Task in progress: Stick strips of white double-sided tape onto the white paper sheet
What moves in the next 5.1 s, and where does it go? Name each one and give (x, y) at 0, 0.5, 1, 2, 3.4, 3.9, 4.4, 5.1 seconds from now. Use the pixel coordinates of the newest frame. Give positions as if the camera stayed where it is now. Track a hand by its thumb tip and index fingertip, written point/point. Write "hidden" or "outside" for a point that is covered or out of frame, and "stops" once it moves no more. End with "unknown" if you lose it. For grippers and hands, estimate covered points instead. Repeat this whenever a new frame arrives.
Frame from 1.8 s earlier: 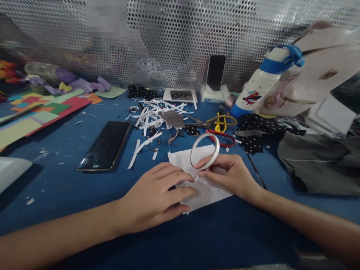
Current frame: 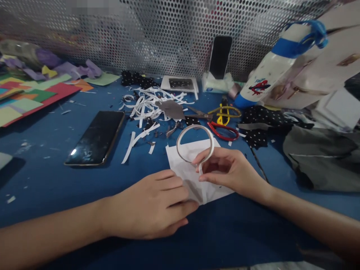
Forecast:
white double-sided tape roll: (195, 145) (192, 146) (192, 146) (192, 146) (187, 151) (185, 153) (186, 155) (174, 150)
left hand: (185, 218)/(195, 207) (187, 220)/(198, 208) (187, 219)/(198, 209) (190, 225)/(200, 207) (190, 226)/(201, 205) (189, 227)/(201, 206) (190, 232)/(204, 207) (187, 235)/(201, 210)
right hand: (199, 183)/(196, 164) (195, 182)/(191, 165) (195, 180)/(192, 165) (195, 180)/(191, 166) (193, 179)/(187, 170) (193, 178)/(185, 171) (197, 173)/(190, 172) (187, 166)/(180, 168)

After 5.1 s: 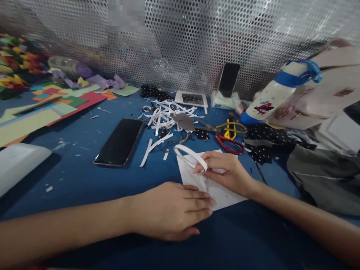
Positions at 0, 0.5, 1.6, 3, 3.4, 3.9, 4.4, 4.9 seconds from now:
white double-sided tape roll: (191, 158) (195, 151) (198, 150) (191, 147) (191, 147) (208, 144) (217, 146) (190, 142)
left hand: (201, 234)/(212, 214) (202, 225)/(213, 208) (203, 224)/(213, 208) (202, 226)/(213, 209) (203, 225)/(213, 209) (202, 224)/(213, 209) (198, 225)/(210, 215) (199, 224)/(210, 217)
right hand: (202, 173)/(196, 174) (197, 165)/(196, 165) (198, 162)/(198, 159) (196, 159)/(197, 163) (197, 159)/(197, 163) (203, 167)/(204, 163) (209, 170)/(209, 166) (190, 157)/(193, 159)

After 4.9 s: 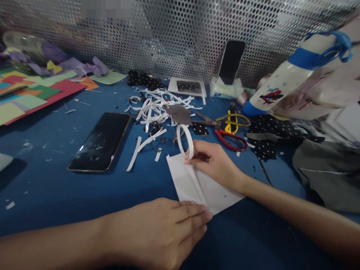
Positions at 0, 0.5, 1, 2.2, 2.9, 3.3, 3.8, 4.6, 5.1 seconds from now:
white double-sided tape roll: (185, 142) (183, 143) (182, 144) (185, 137) (180, 138) (181, 137) (178, 135) (178, 134) (190, 141)
white paper sheet: (205, 183) (205, 183) (205, 183) (205, 183) (205, 183) (205, 183) (205, 183) (205, 183) (203, 209)
left hand: (195, 250)/(209, 232) (196, 248)/(209, 233) (195, 248)/(207, 233) (198, 251)/(204, 205) (198, 249)/(203, 206) (187, 201)/(191, 176) (188, 209)/(192, 178) (183, 189)/(190, 172) (177, 164)/(179, 171)
right hand: (185, 160)/(189, 162) (187, 162)/(191, 167) (188, 162)/(194, 168) (185, 155)/(188, 153) (182, 156)/(192, 161) (186, 154)/(192, 158) (182, 153)/(191, 155) (185, 152)/(189, 155) (200, 159)/(196, 149)

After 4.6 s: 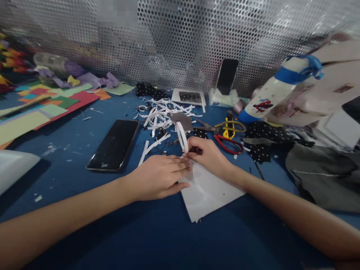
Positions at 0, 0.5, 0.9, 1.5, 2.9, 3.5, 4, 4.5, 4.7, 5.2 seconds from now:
white double-sided tape roll: (182, 138) (193, 143) (204, 154) (201, 145) (194, 147) (191, 138) (191, 144) (192, 148) (192, 150) (193, 147)
white paper sheet: (207, 184) (209, 206) (215, 260) stops
scissors with red and yellow handles: (217, 130) (217, 130) (220, 130) (241, 130) (223, 172) (223, 158) (227, 142) stops
left hand: (188, 184)/(193, 171) (183, 161)/(184, 168) (204, 171)/(201, 166) (198, 158)/(198, 159) (191, 160)/(194, 160) (187, 157)/(190, 158) (190, 161)/(192, 161) (188, 156)/(199, 143) (190, 156)/(199, 141) (190, 162)/(196, 133)
right hand: (189, 153)/(192, 156) (202, 159)/(198, 150) (236, 145)/(234, 130) (251, 141)/(259, 134) (232, 184)/(238, 177) (231, 175)/(227, 153) (194, 168)/(190, 158) (189, 168)/(187, 169) (192, 166)/(189, 170) (212, 147)/(205, 152)

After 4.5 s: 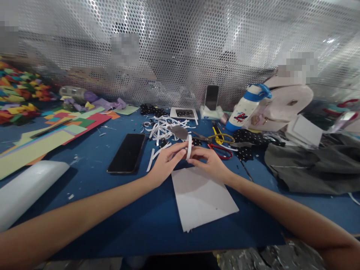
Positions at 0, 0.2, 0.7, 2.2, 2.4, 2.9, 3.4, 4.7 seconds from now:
white double-sided tape roll: (188, 147) (188, 148) (189, 147) (185, 148) (185, 148) (188, 150) (190, 148) (199, 138)
left hand: (186, 151)/(193, 144) (187, 152)/(193, 142) (188, 157)/(190, 137) (186, 153)/(188, 142) (190, 156)/(190, 140) (197, 168)/(195, 142) (199, 176)/(200, 150) (198, 173)/(206, 159)
right hand: (188, 160)/(186, 163) (190, 160)/(187, 164) (202, 146)/(198, 151) (194, 161)/(189, 159) (195, 158)/(189, 158) (191, 158)/(194, 172) (191, 158)/(187, 153) (197, 153)/(195, 150)

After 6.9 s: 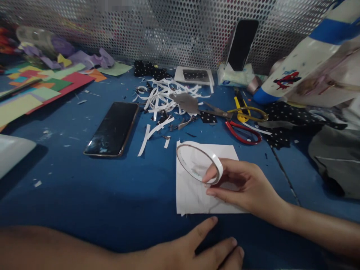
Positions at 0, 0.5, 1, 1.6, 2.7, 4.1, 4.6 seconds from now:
white double-sided tape roll: (199, 163) (199, 163) (198, 163) (204, 156) (201, 155) (193, 141) (204, 131)
left hand: outside/(241, 265) outside/(240, 264) outside/(239, 263) outside/(239, 264) outside/(240, 268) (225, 261)/(216, 208) (211, 210)/(208, 184)
right hand: (207, 195)/(206, 184) (206, 193)/(205, 183) (206, 192)/(205, 183) (208, 180)/(213, 178) (201, 171)/(199, 170) (201, 159)/(202, 161) (199, 154)/(197, 152)

